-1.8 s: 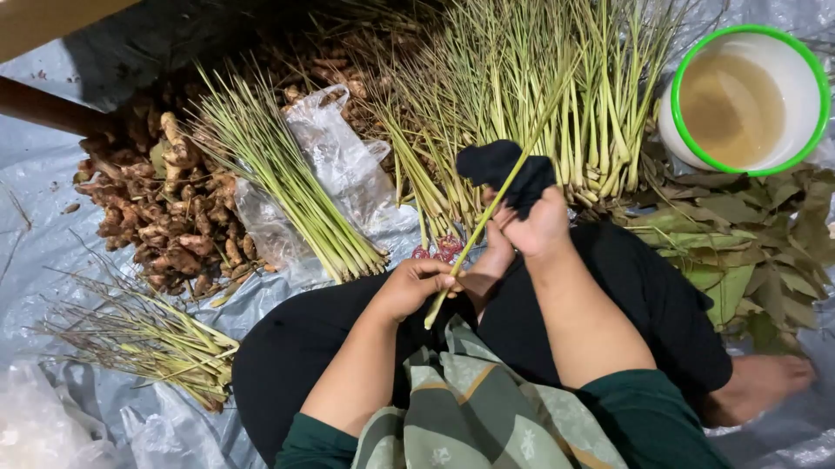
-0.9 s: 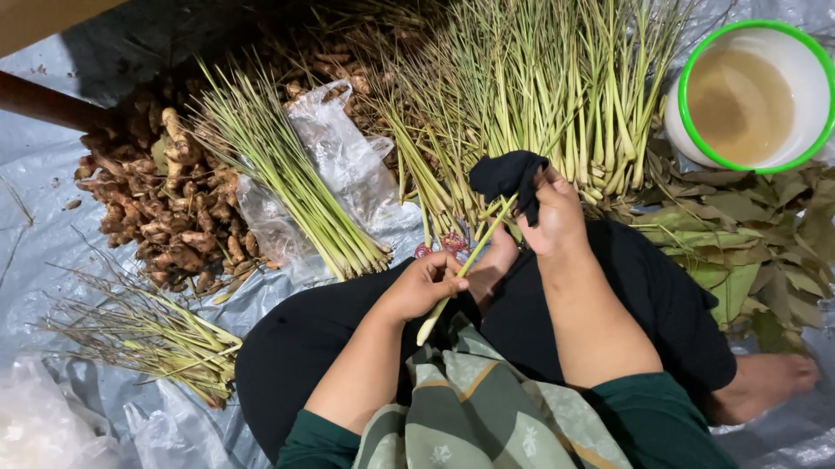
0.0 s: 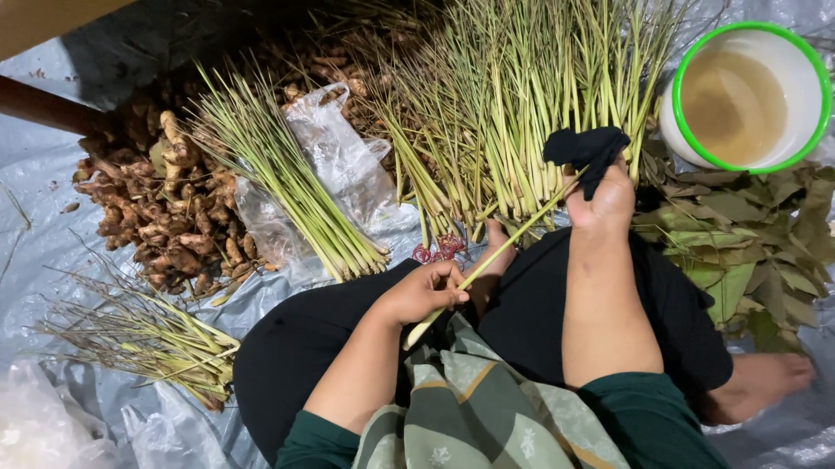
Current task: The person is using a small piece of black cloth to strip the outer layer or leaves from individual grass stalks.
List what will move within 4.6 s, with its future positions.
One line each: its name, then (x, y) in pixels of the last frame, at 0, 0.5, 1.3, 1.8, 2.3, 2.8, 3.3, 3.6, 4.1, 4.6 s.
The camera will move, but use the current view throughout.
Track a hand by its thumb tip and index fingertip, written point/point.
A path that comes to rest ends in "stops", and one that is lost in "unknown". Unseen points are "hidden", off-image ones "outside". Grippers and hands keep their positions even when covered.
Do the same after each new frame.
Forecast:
black cloth: (586, 151) (528, 154) (520, 179) (427, 250) (536, 178) (417, 247) (418, 270) (424, 270) (414, 268) (413, 271)
lemongrass stalk: (543, 210) (461, 199) (540, 182) (451, 151) (547, 182) (441, 146) (317, 189) (304, 195) (309, 198) (277, 206)
left hand: (466, 301)/(465, 288) (444, 263)/(450, 257) (460, 282)/(460, 287) (443, 265)/(447, 279) (462, 286)/(466, 295) (429, 267)/(431, 269) (397, 228)/(397, 221) (380, 226)/(382, 224) (378, 227)/(378, 222) (340, 224)/(340, 219)
right hand: (606, 149)/(614, 145) (553, 156)/(551, 159) (561, 158)/(545, 161) (433, 224)/(455, 217) (556, 166)/(545, 158) (432, 233)/(424, 236) (411, 247)/(426, 259) (428, 239)/(419, 255) (405, 259)/(416, 260) (409, 268)/(412, 260)

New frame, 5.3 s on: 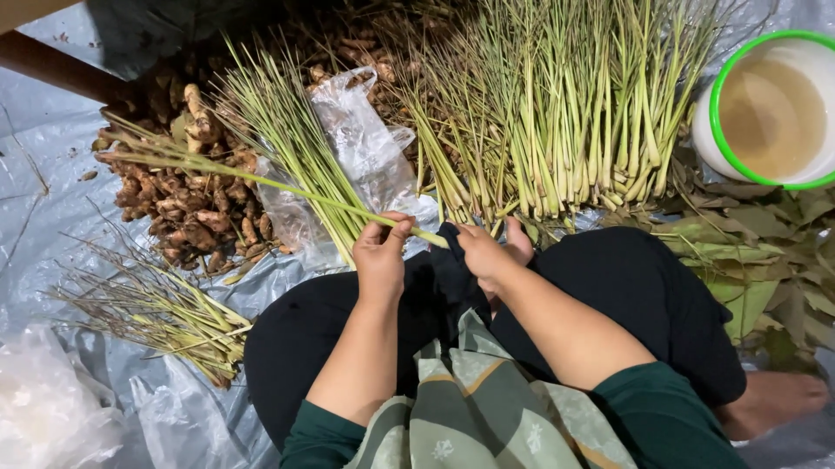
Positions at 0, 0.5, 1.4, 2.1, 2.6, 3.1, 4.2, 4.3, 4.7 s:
black cloth: (451, 261) (438, 261) (454, 230) (616, 179) (555, 176) (538, 177) (490, 257) (479, 262) (540, 190)
lemongrass stalk: (290, 189) (243, 188) (308, 178) hidden hidden hidden hidden hidden hidden
lemongrass stalk: hidden hidden hidden hidden hidden hidden (440, 119) (387, 124) (335, 153)
left hand: (410, 217)/(404, 213) (337, 210)/(324, 191) (352, 222)/(322, 211) (335, 197)/(332, 198) (358, 198)/(358, 201) (381, 210)/(379, 207) (462, 249)/(460, 229) (464, 254)/(459, 239) (421, 236)/(427, 216)
right hand: (508, 215)/(454, 222) (437, 244)/(439, 256) (465, 199)/(469, 209) (607, 156)/(619, 144) (547, 179)/(551, 173) (534, 186)/(548, 183) (472, 256)/(478, 242) (453, 267)/(456, 252) (596, 180)/(571, 157)

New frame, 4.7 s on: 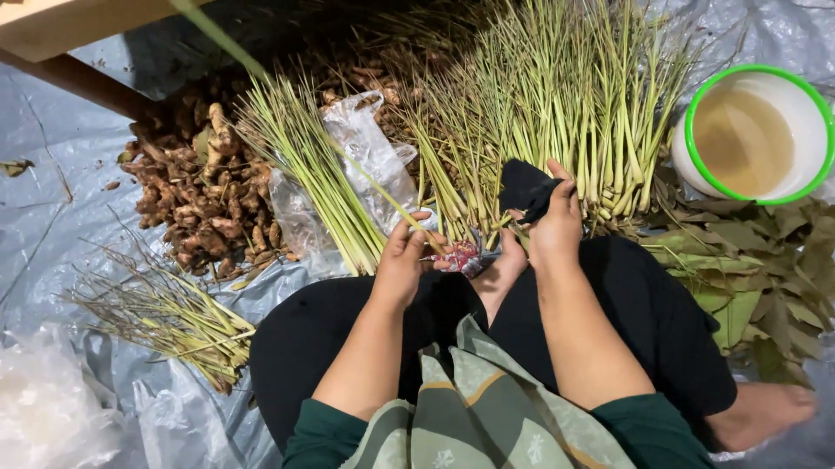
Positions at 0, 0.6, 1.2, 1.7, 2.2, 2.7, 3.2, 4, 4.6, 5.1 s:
black cloth: (526, 189) (470, 216) (475, 232) (477, 233) (483, 232) (474, 233) (477, 234) (470, 239) (512, 196) (428, 221)
lemongrass stalk: (342, 152) (427, 134) (436, 141) (442, 139) (475, 144) (446, 137) (477, 143) (331, 186) (325, 161) (421, 125)
left hand: (418, 232)/(423, 213) (459, 250)/(448, 229) (459, 256)/(456, 241) (456, 256)/(456, 242) (458, 261)/(465, 253) (462, 256)/(454, 253) (467, 262)/(460, 260) (419, 225)/(422, 221) (406, 222)/(401, 205) (437, 252)/(446, 247)
right hand: (574, 179)/(553, 160) (487, 201)/(481, 192) (456, 228)/(456, 226) (456, 229)/(457, 229) (468, 231)/(466, 230) (460, 238)/(457, 223) (470, 236)/(466, 226) (458, 234)/(462, 233) (518, 188)/(515, 178) (446, 237)/(443, 204)

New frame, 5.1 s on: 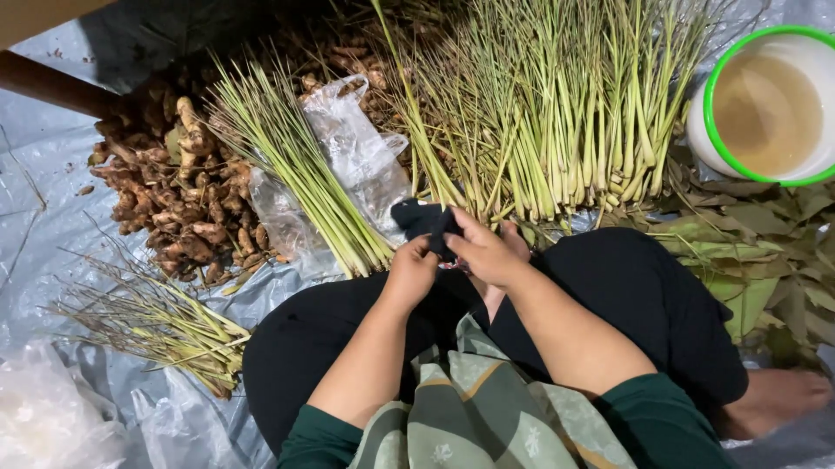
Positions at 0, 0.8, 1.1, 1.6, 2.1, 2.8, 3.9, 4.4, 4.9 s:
black cloth: (424, 223) (517, 194) (536, 180) (447, 228) (490, 200) (436, 259) (441, 249) (445, 212) (463, 211)
lemongrass stalk: (412, 117) (535, 199) (550, 194) (492, 130) (519, 177) (303, 164) (280, 187) (459, 163) (509, 165)
left hand: (437, 252)/(446, 247) (473, 302)/(474, 292) (467, 281)/(468, 269) (458, 264)/(454, 255) (465, 269)/(471, 264) (401, 223)/(405, 227) (414, 230)/(415, 239) (448, 247)/(451, 249) (466, 271)/(466, 270)
right hand: (445, 240)/(440, 204) (527, 192)/(533, 181) (568, 177)/(564, 169) (463, 223)/(458, 219) (496, 208)/(497, 198) (433, 251)/(441, 259) (444, 228)/(436, 232) (473, 214)/(464, 213) (488, 194)/(480, 205)

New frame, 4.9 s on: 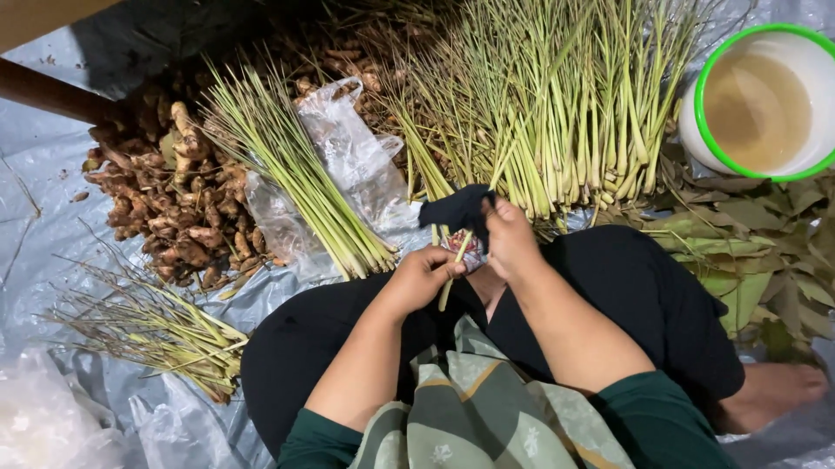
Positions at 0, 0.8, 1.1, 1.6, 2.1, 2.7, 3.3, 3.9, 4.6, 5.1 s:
black cloth: (458, 210) (605, 156) (689, 155) (666, 157) (601, 183) (586, 199) (550, 211) (547, 204) (544, 197) (502, 243)
lemongrass stalk: (502, 163) (566, 196) (533, 217) (282, 118) (292, 179) hidden hidden hidden hidden hidden
left hand: (461, 269)/(462, 269) (437, 263)/(435, 260) (409, 255)/(417, 257) (349, 225)/(342, 214) (345, 241)/(331, 232) (370, 221)/(366, 200) (386, 223)/(378, 209) (390, 221)/(386, 213) (391, 220)/(389, 212) (460, 258)/(464, 245)
right hand: (482, 192)/(474, 203) (636, 157)/(632, 152) (707, 171)/(713, 157) (695, 153)/(698, 141) (632, 144)/(625, 156) (597, 167)/(594, 165) (542, 182)/(540, 183) (544, 162)/(551, 161) (542, 161)/(550, 158) (484, 212)/(491, 204)

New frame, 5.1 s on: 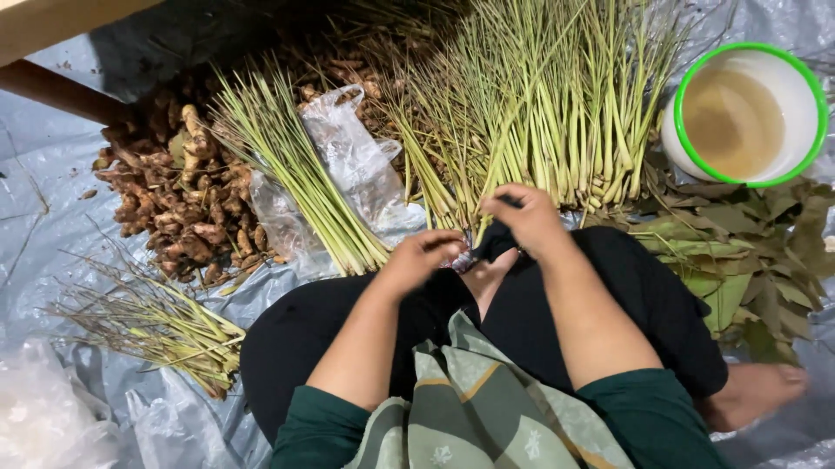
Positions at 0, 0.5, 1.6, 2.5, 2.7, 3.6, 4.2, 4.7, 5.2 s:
black cloth: (497, 237) (487, 250) (517, 237) (448, 269) (474, 244) (503, 224) (548, 201) (604, 179) (439, 269)
thin lemongrass stalk: (509, 137) (454, 143) (419, 162) (492, 193) (512, 205) (524, 204) (518, 237) (325, 207) (461, 202)
left hand: (458, 252)/(461, 240) (444, 273)/(449, 258) (426, 283)/(422, 266) (447, 300)/(452, 291) (457, 310)/(457, 299) (467, 314)/(465, 295) (411, 330)/(408, 326) (334, 295)/(335, 287) (444, 297)/(449, 292)
right hand: (480, 207)/(487, 200) (553, 199)/(536, 203) (499, 226)/(505, 244) (461, 259)/(458, 253) (496, 233)/(493, 234) (527, 208)/(523, 207) (582, 187)/(570, 186) (642, 171)/(622, 169) (450, 264)/(449, 259)

